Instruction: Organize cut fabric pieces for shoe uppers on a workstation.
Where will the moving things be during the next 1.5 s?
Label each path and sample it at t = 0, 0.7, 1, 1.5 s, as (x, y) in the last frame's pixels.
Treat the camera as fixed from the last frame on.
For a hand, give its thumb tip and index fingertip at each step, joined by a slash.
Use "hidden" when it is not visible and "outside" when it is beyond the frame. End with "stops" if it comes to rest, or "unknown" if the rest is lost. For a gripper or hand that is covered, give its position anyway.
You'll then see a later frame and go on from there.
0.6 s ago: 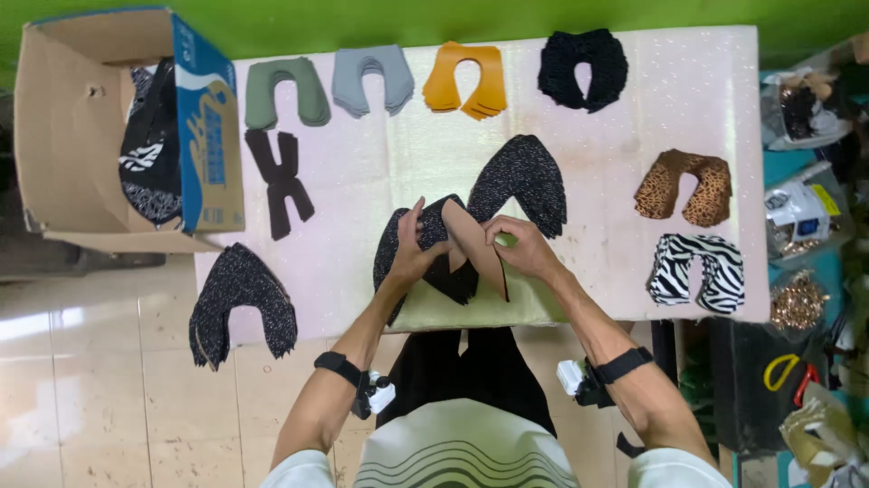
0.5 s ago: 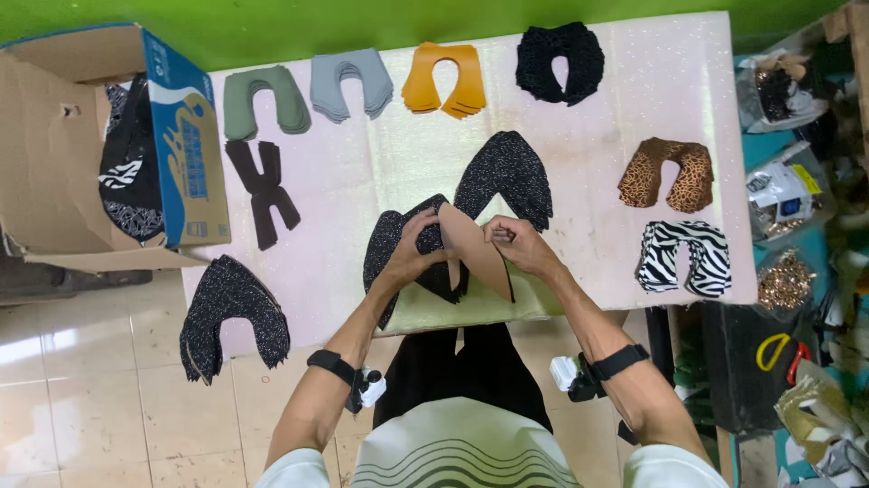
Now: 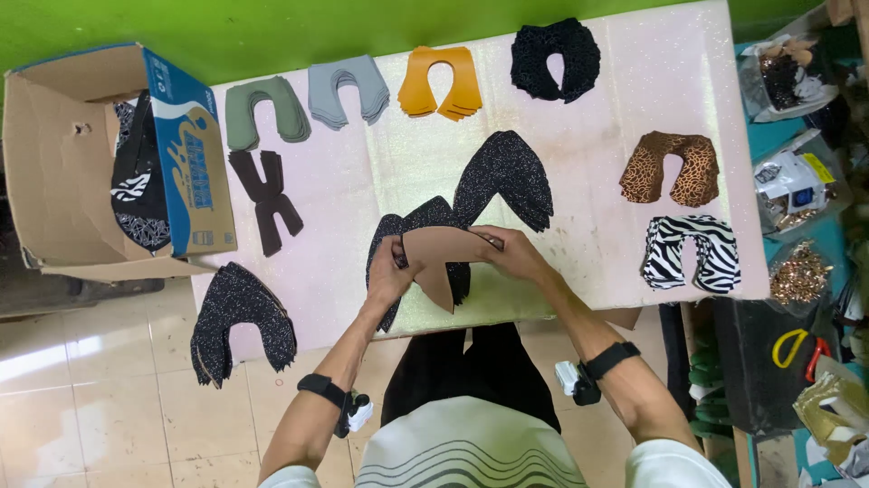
tan-backed black glitter fabric piece: (440, 253) (482, 273) (509, 280) (534, 285)
left hand: (423, 264)/(406, 244) (492, 243)/(486, 254) (530, 258)/(531, 263) (557, 266)/(544, 269)
right hand: (476, 252)/(469, 232) (514, 257)/(511, 244) (549, 264)/(546, 251) (575, 278)/(576, 269)

